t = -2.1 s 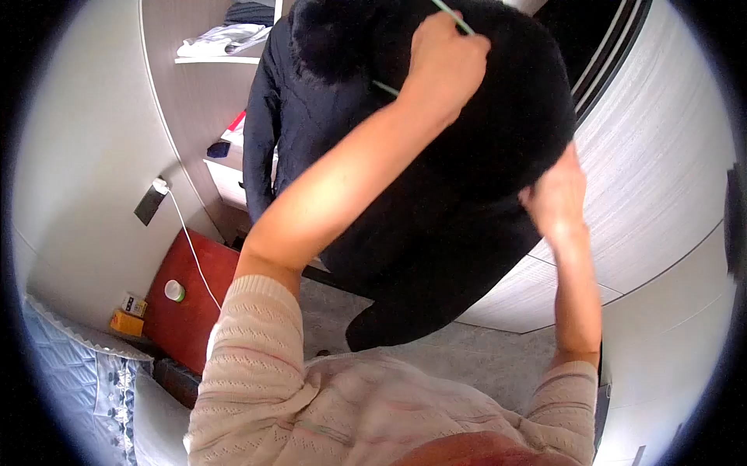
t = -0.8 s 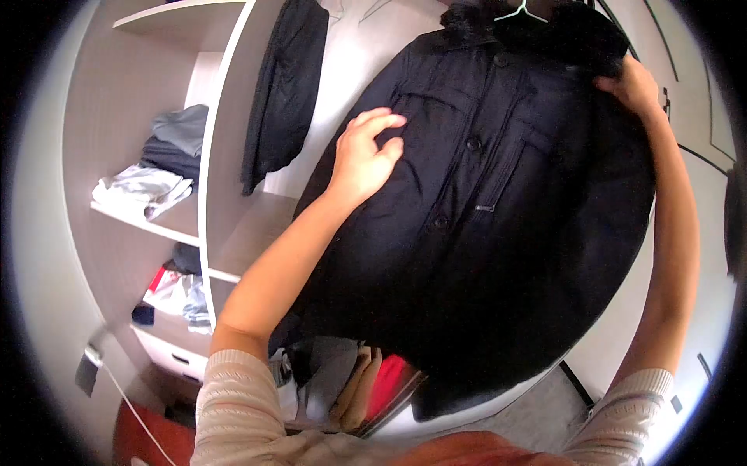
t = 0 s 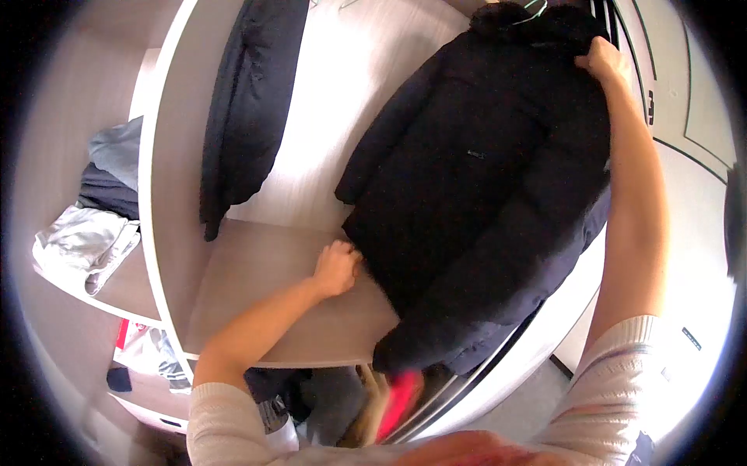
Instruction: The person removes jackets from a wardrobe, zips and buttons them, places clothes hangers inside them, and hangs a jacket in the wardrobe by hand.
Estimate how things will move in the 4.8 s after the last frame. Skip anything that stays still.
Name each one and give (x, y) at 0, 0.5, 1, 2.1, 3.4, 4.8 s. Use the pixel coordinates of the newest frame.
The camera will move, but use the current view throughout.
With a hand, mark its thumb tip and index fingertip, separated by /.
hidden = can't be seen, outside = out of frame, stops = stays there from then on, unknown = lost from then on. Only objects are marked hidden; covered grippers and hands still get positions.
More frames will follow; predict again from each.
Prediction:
black fur-collared coat on a green hanger: (484, 181) (490, 154) (479, 138) (462, 161) (492, 181) (495, 196)
left hand: (353, 269)/(357, 260) (348, 302)/(352, 298) (350, 306)/(354, 302) (361, 290)/(367, 283) (356, 290)/(364, 282) (433, 196)/(443, 176)
right hand: (583, 61)/(594, 52) (566, 51)/(576, 41) (554, 45)/(557, 36) (444, 67)/(449, 64) (439, 183)/(442, 173) (423, 216)/(418, 199)

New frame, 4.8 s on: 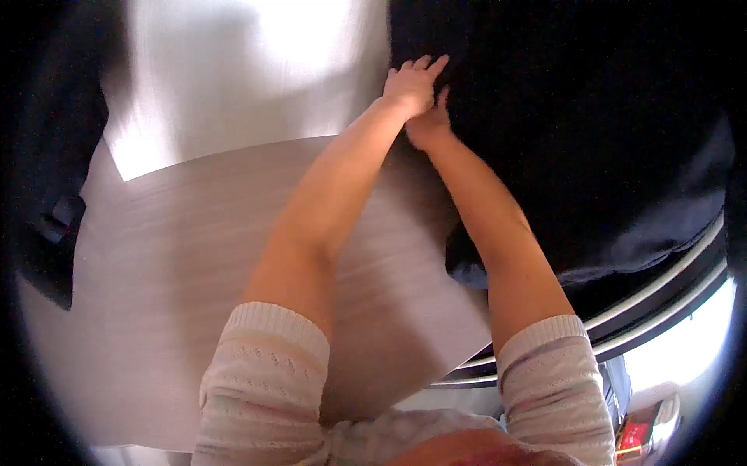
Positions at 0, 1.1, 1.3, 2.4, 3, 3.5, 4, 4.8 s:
black fur-collared coat on a green hanger: (543, 105) (501, 75) (513, 76) (555, 122) (540, 79) (526, 91) (524, 102) (600, 134)
left hand: (427, 90)/(445, 56) (419, 108)/(420, 69) (395, 56)/(409, 57) (476, 139)/(458, 89) (457, 137)/(450, 89) (422, 91)/(405, 70) (507, 193)/(501, 147) (530, 213)/(541, 183)
right hand: (409, 122)/(401, 92) (435, 39)/(441, 15) (473, 71)/(467, 52) (503, 197)/(503, 143) (429, 71)/(423, 52) (443, 84)/(435, 59) (419, 84)/(408, 61) (456, 104)/(449, 74)

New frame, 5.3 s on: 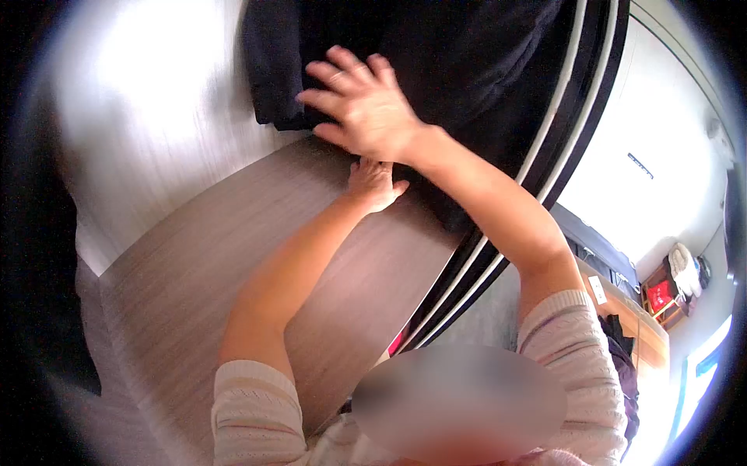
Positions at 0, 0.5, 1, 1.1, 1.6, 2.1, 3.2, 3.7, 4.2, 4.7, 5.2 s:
black fur-collared coat on a green hanger: (391, 41) (524, 208) (524, 208) (524, 208) hidden hidden hidden hidden hidden hidden hidden
dark maroon zip jacket on a white hanger: (626, 390) (626, 390) (626, 390) (626, 390) (626, 390) (626, 390) (603, 404) (596, 409) (589, 412) (625, 379) (650, 299)
left hand: (404, 183)/(395, 143) (384, 195)/(374, 146) (461, 244)/(453, 219) (528, 305)/(534, 294) (513, 334)/(513, 332) (545, 338)/(544, 337) (568, 346)/(565, 346) (571, 348)/(567, 348) (568, 351)/(564, 351) (568, 348)/(563, 349) (545, 303)/(542, 305)
right hand: (322, 127)/(305, 93) (421, 287)/(403, 265) (533, 397)/(528, 393) (535, 408)/(530, 404) (557, 396)/(555, 395) (604, 414)/(604, 414) (630, 427)/(630, 431) (631, 423)/(634, 429) (634, 420)/(632, 428) (657, 379)/(654, 381) (669, 282)/(671, 278)

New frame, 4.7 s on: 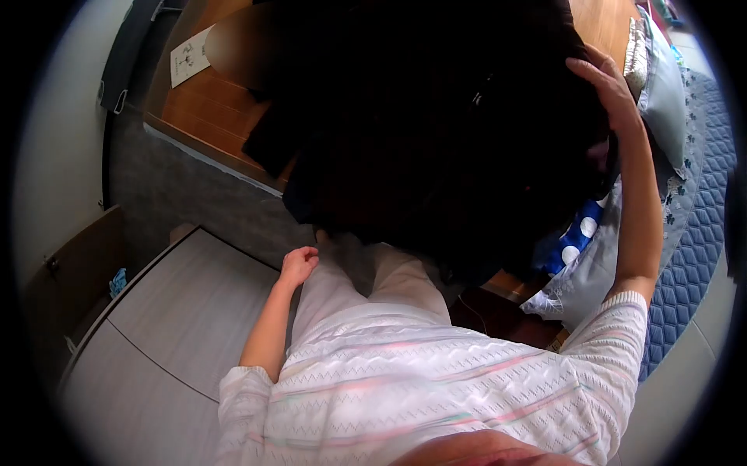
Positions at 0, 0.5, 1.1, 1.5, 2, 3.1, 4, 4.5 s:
dark maroon zip jacket on a white hanger: (455, 122) (227, 192) (58, 125) hidden hidden hidden outside outside
left hand: (316, 260)/(314, 253) (238, 266)/(240, 259) (124, 203)/(128, 196) (130, 230)/(132, 233) (87, 145)/(90, 143) outside unknown

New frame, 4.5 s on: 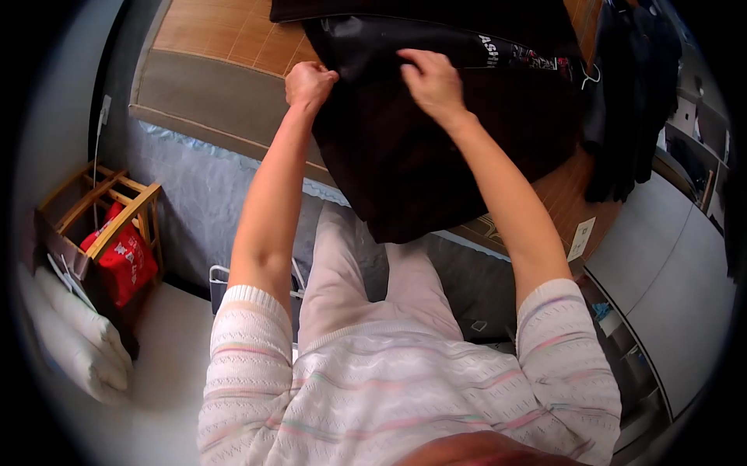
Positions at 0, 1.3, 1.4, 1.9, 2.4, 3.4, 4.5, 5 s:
dark maroon zip jacket on a white hanger: (444, 93) (403, 79) (407, 72) (386, 71) (360, 75) (368, 71) (363, 86) (358, 87)
left hand: (335, 73)/(322, 77) (281, 65)/(276, 61) (280, 64)/(276, 61) (234, 32)/(235, 37) (239, 41)/(250, 37) (256, 74)/(254, 73) (251, 104)/(252, 108) (252, 103)/(253, 105)
right hand: (407, 65)/(403, 54) (545, 71)/(548, 65) (544, 65)/(546, 58) (338, 41)/(334, 39) (223, 46)/(207, 37) (247, 14)/(242, 11) (263, 77)/(266, 71) (257, 81)/(257, 77)

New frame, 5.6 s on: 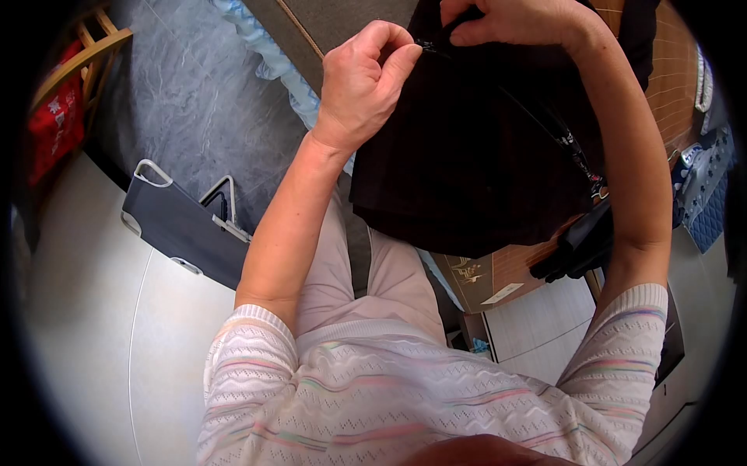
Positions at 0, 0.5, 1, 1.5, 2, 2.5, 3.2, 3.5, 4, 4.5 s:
dark maroon zip jacket on a white hanger: (496, 116) (493, 115) (489, 112) (484, 111) (478, 110) (475, 107) (469, 106) (468, 108) (462, 104) (462, 99)
left hand: (418, 48)/(407, 49) (417, 46)/(407, 45) (407, 47)/(402, 51) (405, 45)/(401, 49) (409, 43)/(404, 43) (402, 45)/(398, 41) (390, 47)/(387, 39) (385, 49)/(382, 37) (378, 49)/(378, 37) (376, 49)/(376, 37)
right hand: (461, 32)/(454, 23) (451, 30)/(443, 17) (451, 31)/(444, 20) (447, 32)/(440, 21) (443, 27)/(437, 19) (426, 32)/(424, 21) (423, 35)/(421, 26) (421, 32)/(420, 22) (416, 37)/(419, 29) (412, 34)/(416, 26)

